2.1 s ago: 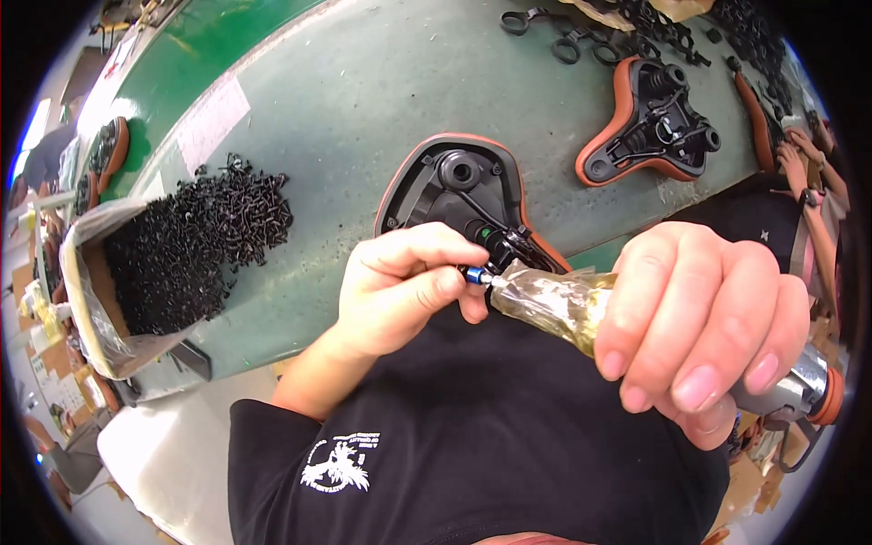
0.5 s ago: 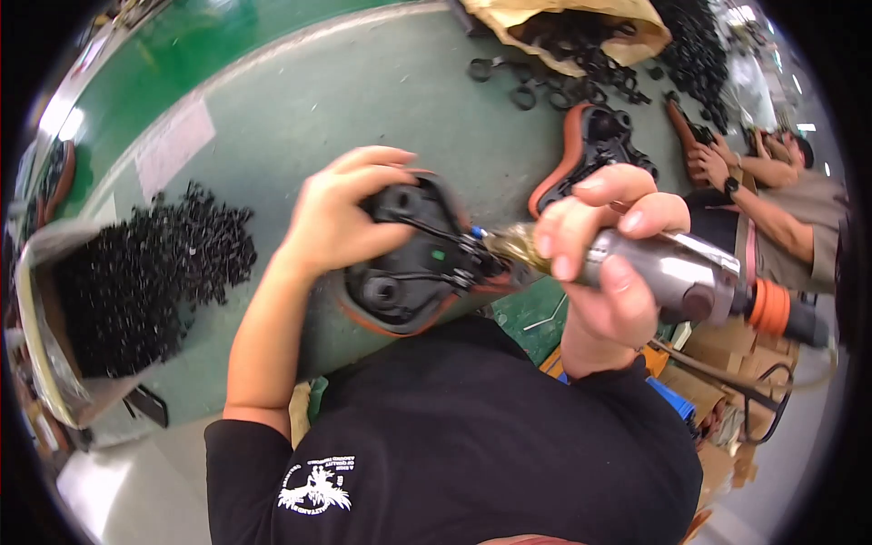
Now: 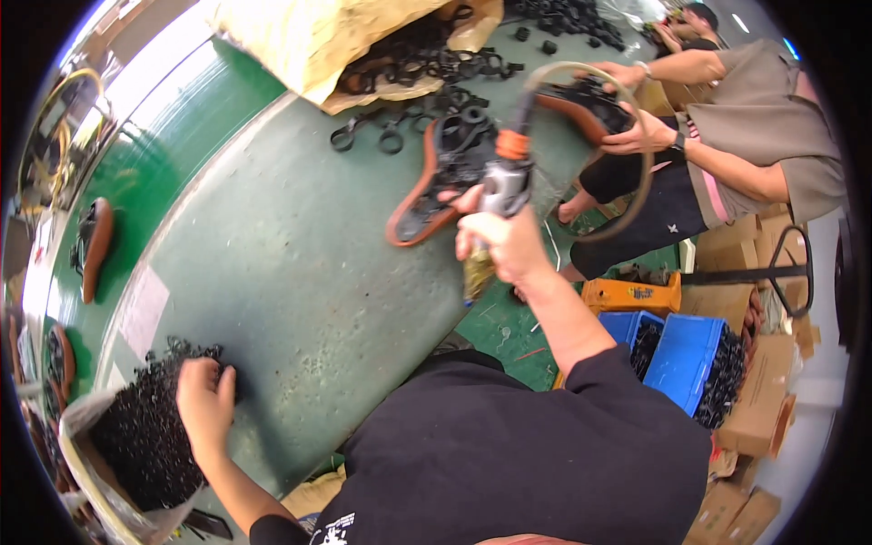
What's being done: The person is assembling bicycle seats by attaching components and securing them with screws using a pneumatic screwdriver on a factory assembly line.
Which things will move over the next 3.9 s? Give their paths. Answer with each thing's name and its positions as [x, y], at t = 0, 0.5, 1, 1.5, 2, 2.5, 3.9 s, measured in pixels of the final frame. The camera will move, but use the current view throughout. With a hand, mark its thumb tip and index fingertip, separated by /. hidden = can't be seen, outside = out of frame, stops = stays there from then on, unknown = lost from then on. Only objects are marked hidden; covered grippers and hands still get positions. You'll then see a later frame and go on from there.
pneumatic screwdriver: [499, 207] [421, 302] [400, 405] [421, 362] [410, 335] [326, 360] [291, 339]
black and brown bicycle seat: [446, 170] [341, 313] [328, 315] [328, 315] [328, 315] [341, 310] [354, 305]
left hand: [224, 374]/[212, 371] [225, 367]/[223, 363] [341, 397]/[333, 375] [370, 368]/[367, 348] [372, 362]/[364, 342] [317, 316]/[290, 307] [248, 354]/[249, 359]
right hand: [462, 220]/[466, 209] [432, 331]/[403, 318] [430, 443]/[420, 389] [458, 386]/[456, 329] [526, 287]/[465, 306] [401, 407]/[307, 333] [349, 301]/[272, 305]

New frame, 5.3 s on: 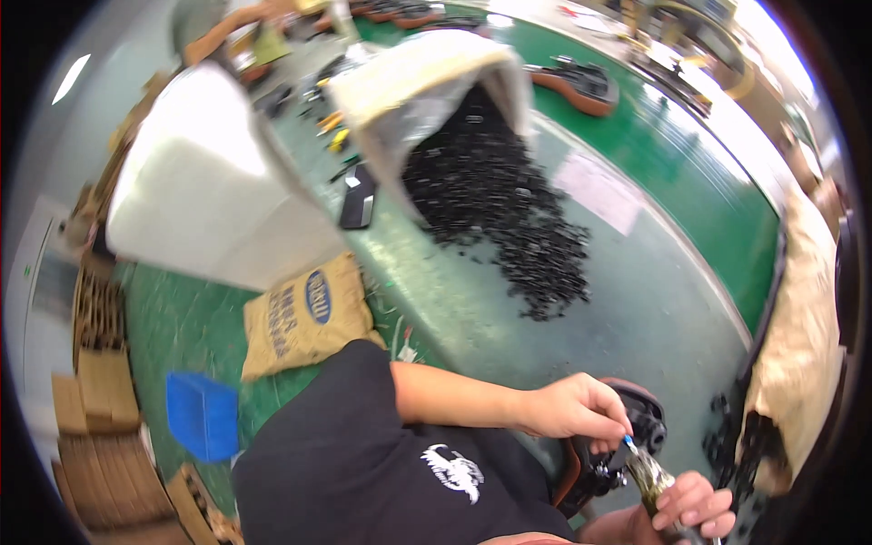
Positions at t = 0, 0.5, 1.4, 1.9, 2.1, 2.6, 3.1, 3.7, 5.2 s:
pneumatic screwdriver: [677, 511] [665, 543] [697, 515] [693, 463] [668, 452] [685, 448] [698, 444] [686, 451] [644, 519]
black and brown bicycle seat: [616, 439] [616, 439] [603, 443] [597, 448] [600, 441] [584, 97] stops
black and brown bicycle seat: [727, 514] [727, 514] [727, 514] hidden hidden hidden hidden hidden [685, 486]
left hand: [616, 433]/[622, 436] [609, 462]/[612, 466] [620, 438]/[646, 429] [628, 446]/[649, 429] [632, 433]/[651, 416] [606, 256]/[604, 236] [575, 301]/[583, 283] [574, 302]/[576, 292] [571, 296]/[579, 291]
right hand: outside/[708, 525] outside [681, 499]/[709, 490] [692, 451]/[704, 433] [705, 493]/[727, 486] [713, 461]/[728, 450] [683, 419]/[695, 409] [668, 428]/[687, 418] [631, 512]/[643, 486]

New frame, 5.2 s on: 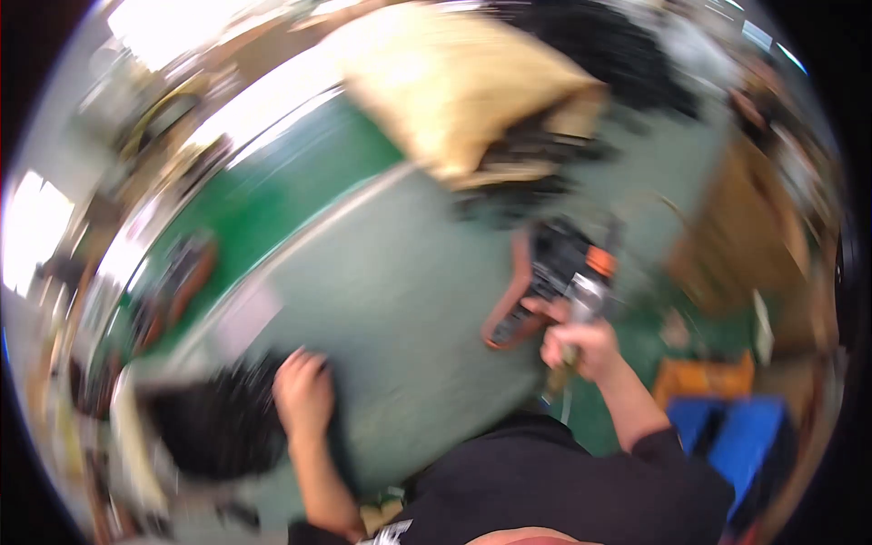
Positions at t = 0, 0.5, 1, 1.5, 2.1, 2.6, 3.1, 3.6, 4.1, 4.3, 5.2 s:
pneumatic screwdriver: [579, 316] [534, 328] [515, 372] [450, 401] [458, 399] [508, 343] [492, 361] [451, 374] [389, 399] [377, 406] [422, 378]
black and brown bicycle seat: [541, 279] [425, 381] [421, 375] [421, 375] [421, 375] [435, 371] [427, 379] [409, 373] [405, 379] [389, 403] [403, 422]
left hand: [325, 369]/[322, 361] [360, 354]/[349, 355] [352, 343]/[341, 346] [422, 407]/[423, 398] [424, 391]/[430, 381] [426, 366]/[405, 337] [441, 368]/[394, 335] [422, 361]/[396, 343] [415, 365]/[394, 348] [420, 357]/[396, 347] [440, 402]/[411, 362]
right hand: [562, 336]/[539, 316] [538, 362]/[515, 342] [549, 366]/[503, 344] [523, 375]/[474, 372] [513, 376]/[469, 363] [590, 325]/[538, 298] [556, 352]/[525, 319] [503, 406]/[448, 355] [416, 410]/[361, 377] [372, 415]/[362, 395] [451, 377]/[411, 350]

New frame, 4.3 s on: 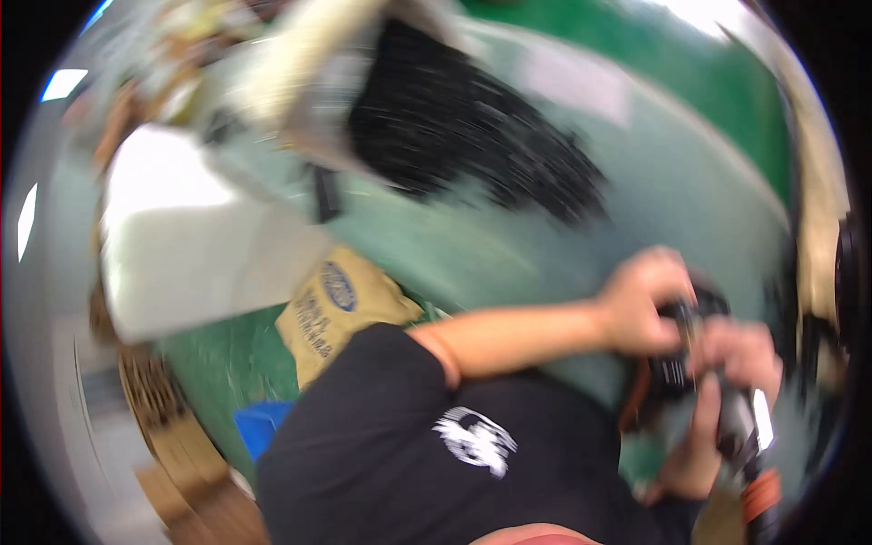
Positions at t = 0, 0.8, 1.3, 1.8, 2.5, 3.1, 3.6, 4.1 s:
pneumatic screwdriver: [729, 395] [761, 428] [779, 411] [763, 449] [762, 478] [751, 426] [770, 348] [774, 305]
black and brown bicycle seat: [670, 352] [667, 385] [670, 399] [670, 399] [683, 366] [660, 376] [652, 349] [652, 358]
left hand: [681, 329]/[685, 300] [639, 365]/[664, 315] [602, 226]/[600, 224] [680, 353]/[688, 348] [671, 326]/[713, 299] [677, 362]/[703, 345] [694, 349]/[707, 321] [673, 341]/[696, 323]
right hand: [706, 382]/[732, 371] [757, 444]/[794, 425] [782, 432]/[814, 408] [774, 476]/[801, 449] unknown

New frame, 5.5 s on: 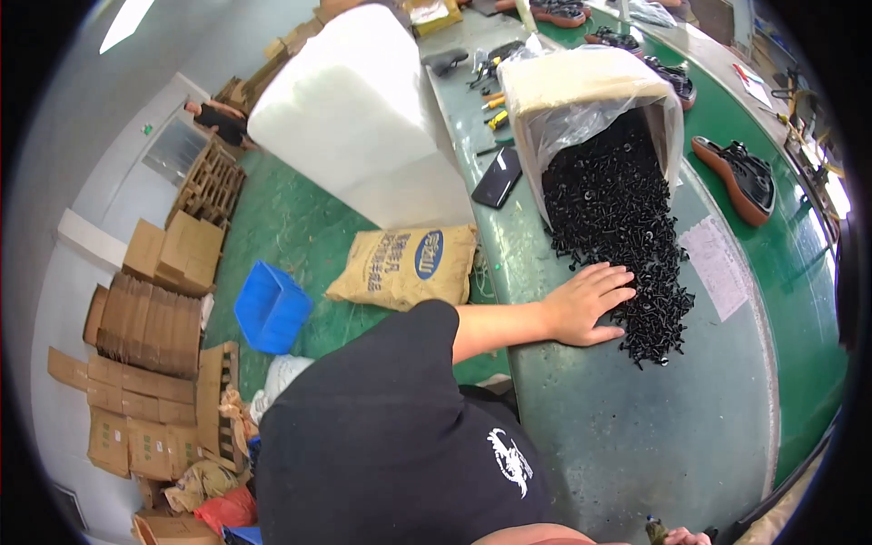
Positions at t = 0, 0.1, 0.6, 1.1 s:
right hand: outside [680, 531]/[678, 529] [678, 536]/[688, 534] [673, 538]/[692, 535]

